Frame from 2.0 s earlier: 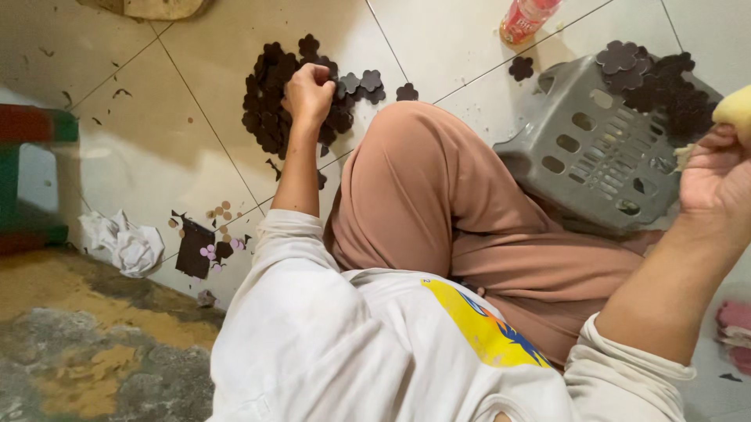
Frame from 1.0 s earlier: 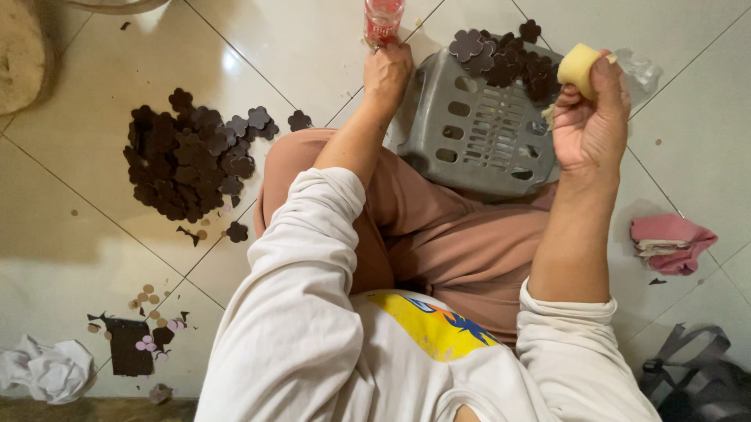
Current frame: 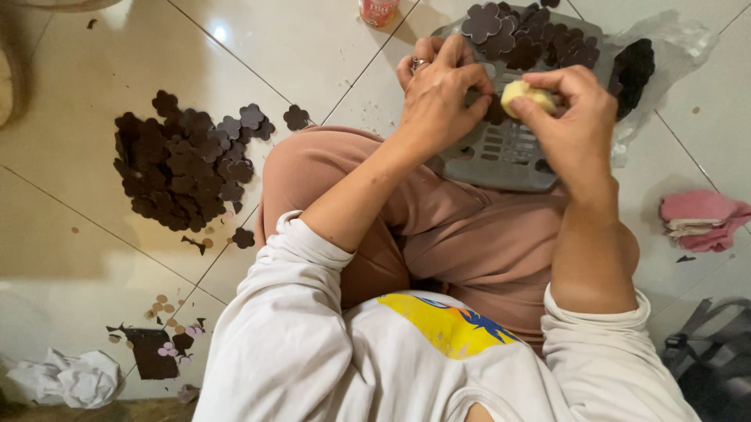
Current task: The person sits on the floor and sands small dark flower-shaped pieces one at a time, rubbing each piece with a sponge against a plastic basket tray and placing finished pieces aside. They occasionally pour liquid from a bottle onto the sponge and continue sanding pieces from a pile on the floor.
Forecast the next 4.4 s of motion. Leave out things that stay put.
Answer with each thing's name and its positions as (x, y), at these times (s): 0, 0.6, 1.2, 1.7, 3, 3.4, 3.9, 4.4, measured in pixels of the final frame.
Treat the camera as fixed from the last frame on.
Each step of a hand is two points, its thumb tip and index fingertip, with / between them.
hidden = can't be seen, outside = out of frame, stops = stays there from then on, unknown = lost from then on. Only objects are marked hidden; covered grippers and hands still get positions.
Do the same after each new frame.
yellow sponge: (524, 98) (522, 115) (520, 136) (569, 106) (538, 122) (535, 119) (542, 116) (546, 116)
dark flower-shaped piece: (495, 110) (499, 121) (507, 112) (515, 125) hidden hidden (518, 125) (517, 119)
left hand: (485, 102)/(483, 92) (491, 107)/(488, 101) (491, 106)/(488, 101) (494, 138)/(517, 99) (501, 147)/(500, 145) (498, 142)/(497, 144) (503, 138)/(495, 139) (500, 135)/(500, 136)
right hand: (517, 102)/(529, 84) (507, 119)/(514, 112) (504, 137)/(509, 131) (563, 105)/(576, 96) (520, 128)/(524, 114) (521, 120)/(525, 113) (523, 117)/(530, 111) (527, 120)/(536, 111)

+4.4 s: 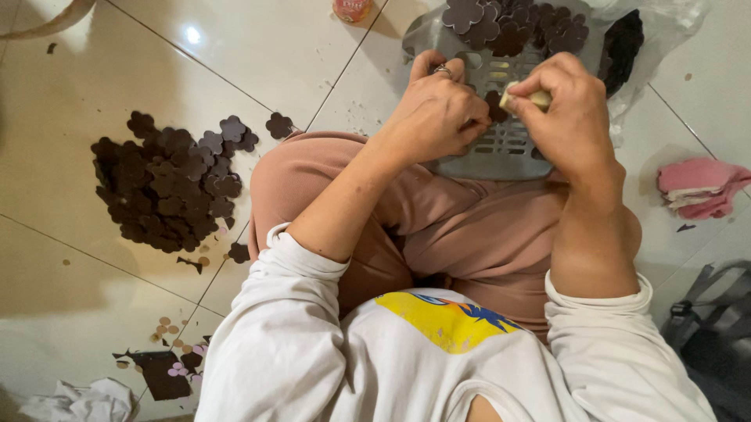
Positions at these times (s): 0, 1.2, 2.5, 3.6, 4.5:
yellow sponge: (524, 100) (520, 103) hidden (536, 81) (508, 101)
dark flower-shaped piece: (495, 107) (495, 102) (453, 81) (491, 85) (490, 88)
left hand: (479, 123)/(480, 125) (478, 123)/(477, 124) (430, 95)/(454, 74) (483, 97)/(476, 77) (487, 92)/(484, 81)
right hand: (506, 105)/(515, 95) (504, 107)/(510, 98) (479, 62)/(481, 62) (526, 78)/(531, 74) (498, 104)/(503, 99)

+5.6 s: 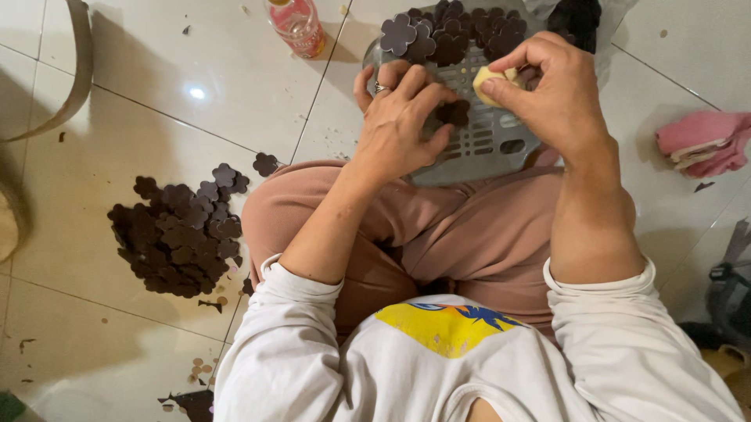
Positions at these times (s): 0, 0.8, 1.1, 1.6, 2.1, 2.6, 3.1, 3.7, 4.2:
yellow sponge: (493, 84) (469, 113) (472, 103) (478, 105) (549, 8) outside outside outside outside
dark flower-shaped piece: (453, 113) (441, 105) (442, 104) (437, 105) (425, 105) (378, 114) (328, 90) hidden hidden
left hand: (446, 132)/(449, 102) (440, 101)/(438, 90) (438, 100)/(436, 93) (441, 102)/(433, 91) (438, 113)/(424, 97) (399, 117)/(395, 112) (360, 64)/(350, 61) (549, 83)/(552, 104) (407, 145)/(405, 144)
right hand: (488, 87)/(500, 73) (459, 116)/(459, 108) (461, 109)/(468, 96) (471, 107)/(479, 94) outside outside outside outside outside

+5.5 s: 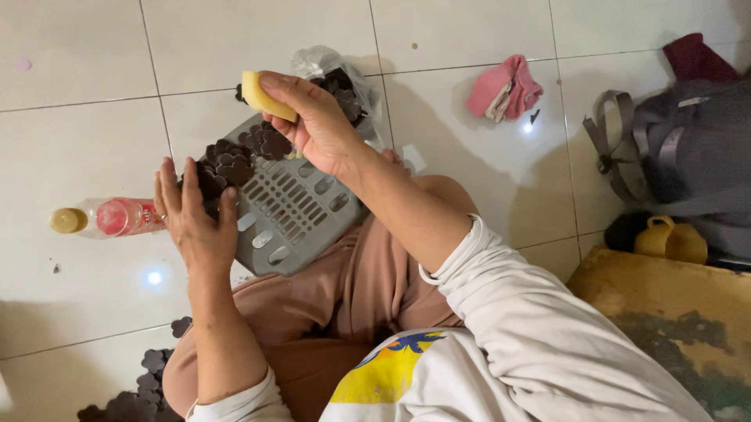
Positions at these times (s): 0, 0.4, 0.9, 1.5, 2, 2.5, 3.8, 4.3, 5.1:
yellow sponge: (265, 96) (274, 101) (276, 101) (265, 102) (251, 108) (259, 127) hidden (311, 183) (322, 111)
dark flower-shaped piece: hidden hidden hidden (275, 200) (263, 202) (270, 192) (307, 184) (305, 177) (302, 165)
left hand: (230, 193)/(188, 159) (234, 186)/(191, 158) (223, 186)/(195, 163) (297, 201)/(272, 189) (272, 206)/(258, 191) (263, 207)/(229, 180) (294, 184)/(232, 153) (298, 183)/(236, 155) (307, 190)/(307, 191)
right hand: (267, 74)/(256, 76) (278, 82)/(270, 85) (280, 84)/(272, 87) (259, 77)/(249, 76) (242, 83)/(229, 84) (255, 111)/(241, 107) (308, 185)/(307, 181) (311, 182)/(310, 176) (326, 95)/(324, 95)

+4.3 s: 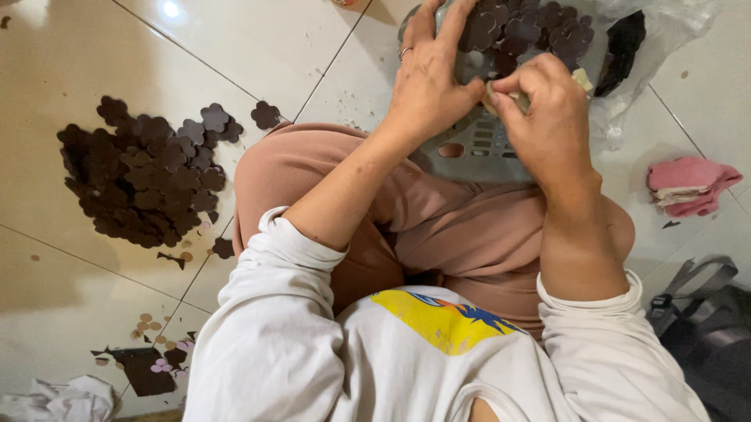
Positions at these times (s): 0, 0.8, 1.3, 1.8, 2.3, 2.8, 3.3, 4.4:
yellow sponge: (498, 97) (599, 45) (595, 33) (511, 46) (499, 47) (519, 40) (530, 32) (514, 37)
dark flower-shaped piece: (493, 85) (507, 72) (504, 60) (500, 59) (495, 59) (491, 59) (487, 53) (487, 61)
left hand: (475, 82)/outside (488, 100)/(485, 100) (501, 75)/(492, 73) (485, 58)/(500, 23) (483, 61)/outside (465, 58)/outside (464, 49)/outside (474, 64)/outside
right hand: (498, 96)/(505, 90) (634, 37)/(618, 32) (633, 19)/(613, 12) (500, 48)/(515, 40) (493, 51)/(507, 46) (513, 33)/(522, 30) (519, 29)/(531, 17) (509, 22)/(512, 21)

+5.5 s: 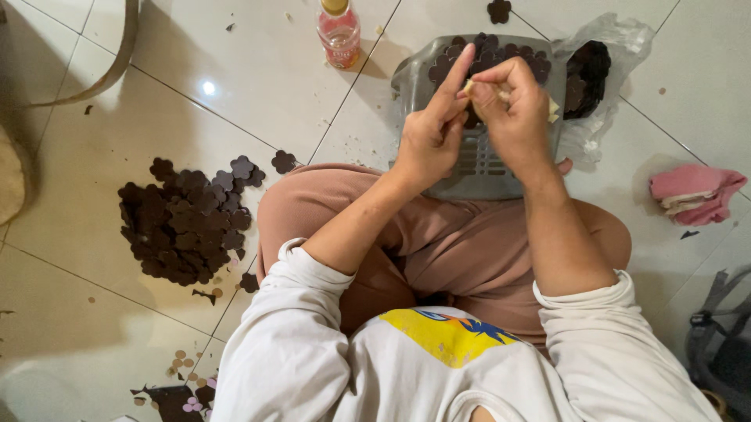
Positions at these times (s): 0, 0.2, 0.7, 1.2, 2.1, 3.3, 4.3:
yellow sponge: (483, 90) (520, 80) (512, 86) (506, 91) (530, 87) (502, 97) (514, 92)
dark flower-shaped piece: (472, 113) (474, 98) (479, 109) (477, 101) (485, 100) (477, 108) (485, 103)
left hand: (457, 119)/(458, 58) (460, 102)/(438, 39) (465, 113)/(464, 65) (468, 106)/(472, 88) (474, 114)/(464, 106) (478, 115)/(460, 129) (482, 113)/(459, 128)
right hand: (474, 81)/(480, 84) (527, 56)/(523, 44) (501, 73)/(492, 92) (485, 86)/(499, 107) (551, 56)/(507, 66) (486, 101)/(488, 101) (507, 84)/(496, 98)

